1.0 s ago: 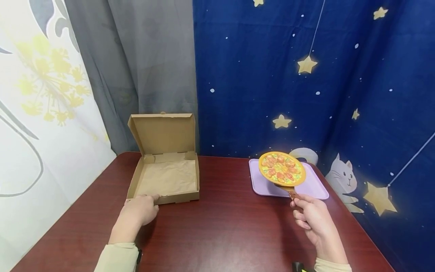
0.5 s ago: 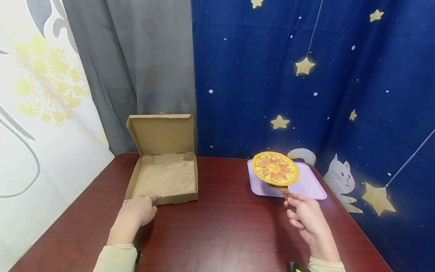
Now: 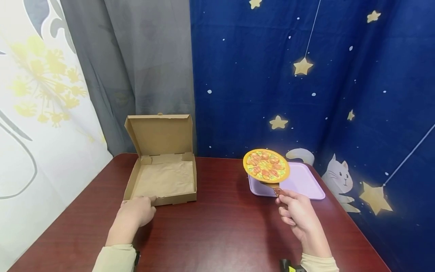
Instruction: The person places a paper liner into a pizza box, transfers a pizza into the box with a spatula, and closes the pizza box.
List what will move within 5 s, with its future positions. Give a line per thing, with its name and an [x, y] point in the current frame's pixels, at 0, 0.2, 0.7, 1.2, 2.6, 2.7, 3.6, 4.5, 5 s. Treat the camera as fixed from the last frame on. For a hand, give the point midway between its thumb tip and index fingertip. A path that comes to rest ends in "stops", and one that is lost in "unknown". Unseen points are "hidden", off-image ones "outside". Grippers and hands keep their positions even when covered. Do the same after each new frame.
round toy pizza: [266, 165] [264, 165] [258, 165] [252, 165] [243, 165] [242, 165] [236, 167] [229, 167] [226, 167]
metal spatula with wooden handle: [275, 187] [272, 186] [267, 185] [262, 186] [253, 185] [251, 185] [246, 187] [240, 188] [236, 188]
right hand: [275, 195] [272, 194] [266, 194] [261, 194] [252, 194] [251, 195] [245, 197] [239, 197] [238, 193]

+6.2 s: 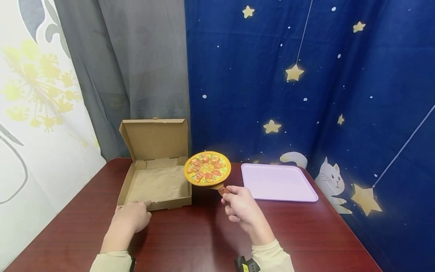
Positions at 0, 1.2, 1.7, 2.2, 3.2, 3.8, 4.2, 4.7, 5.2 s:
round toy pizza: [207, 168] [181, 173] [174, 174] [170, 177] [158, 182] [152, 185] stops
metal spatula with wooden handle: [218, 187] [193, 189] [186, 188] [183, 191] [174, 190] [173, 184] [175, 182] [176, 172] [179, 172]
right hand: [217, 194] [194, 193] [186, 193] [183, 197] [173, 200] [172, 196] [175, 193] [177, 188] [180, 187]

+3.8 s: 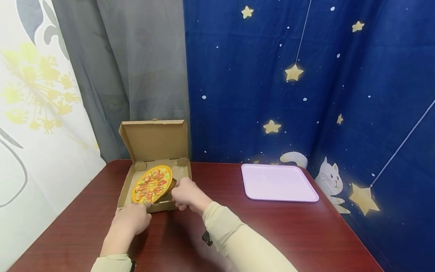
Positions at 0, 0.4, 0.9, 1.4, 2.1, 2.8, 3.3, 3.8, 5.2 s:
metal spatula with wooden handle: [173, 184] [174, 182] [176, 172] [179, 172] [178, 165] [170, 175] [167, 180] [170, 187] [172, 187]
right hand: [172, 197] [174, 193] [177, 188] [180, 187] [179, 181] [176, 189] [173, 194] [177, 204] [180, 206]

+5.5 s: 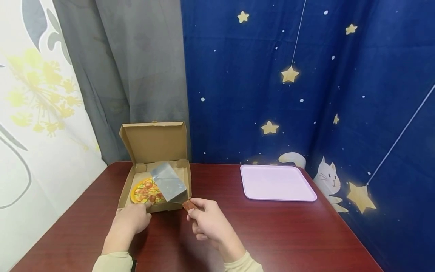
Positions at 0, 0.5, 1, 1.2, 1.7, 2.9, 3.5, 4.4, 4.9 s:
metal spatula with wooden handle: [173, 187] [175, 187] [183, 184] [186, 182] [190, 181] [197, 177] [199, 176] [202, 176] [203, 176]
right hand: [181, 208] [185, 207] [192, 204] [195, 202] [199, 200] [207, 196] [208, 195] [211, 195] [212, 194]

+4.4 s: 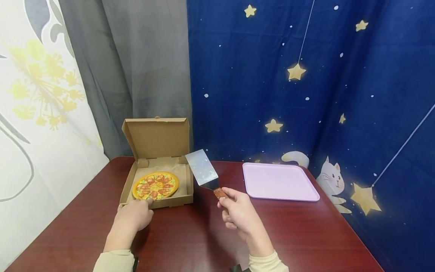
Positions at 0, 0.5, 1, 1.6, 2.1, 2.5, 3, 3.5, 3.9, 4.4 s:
metal spatula with wooden handle: [206, 175] [207, 174] [207, 173] [211, 173] [215, 172] [216, 172] [219, 171] stops
right hand: [215, 194] [216, 193] [216, 193] [220, 192] [224, 192] [225, 191] [228, 191] stops

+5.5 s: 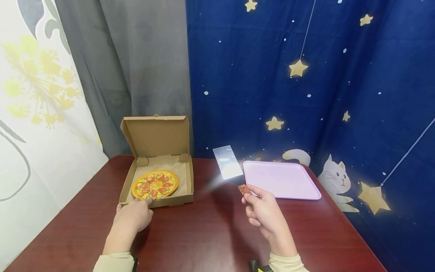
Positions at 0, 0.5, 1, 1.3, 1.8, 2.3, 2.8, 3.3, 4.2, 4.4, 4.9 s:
metal spatula with wooden handle: [231, 170] [237, 169] [241, 167] [243, 167] [248, 166] [255, 166] [258, 166] [263, 167] [270, 174] [272, 176] [272, 178]
right hand: [240, 191] [245, 190] [249, 188] [252, 188] [257, 187] [263, 187] [267, 187] [271, 187] [278, 194] [279, 195] [280, 198]

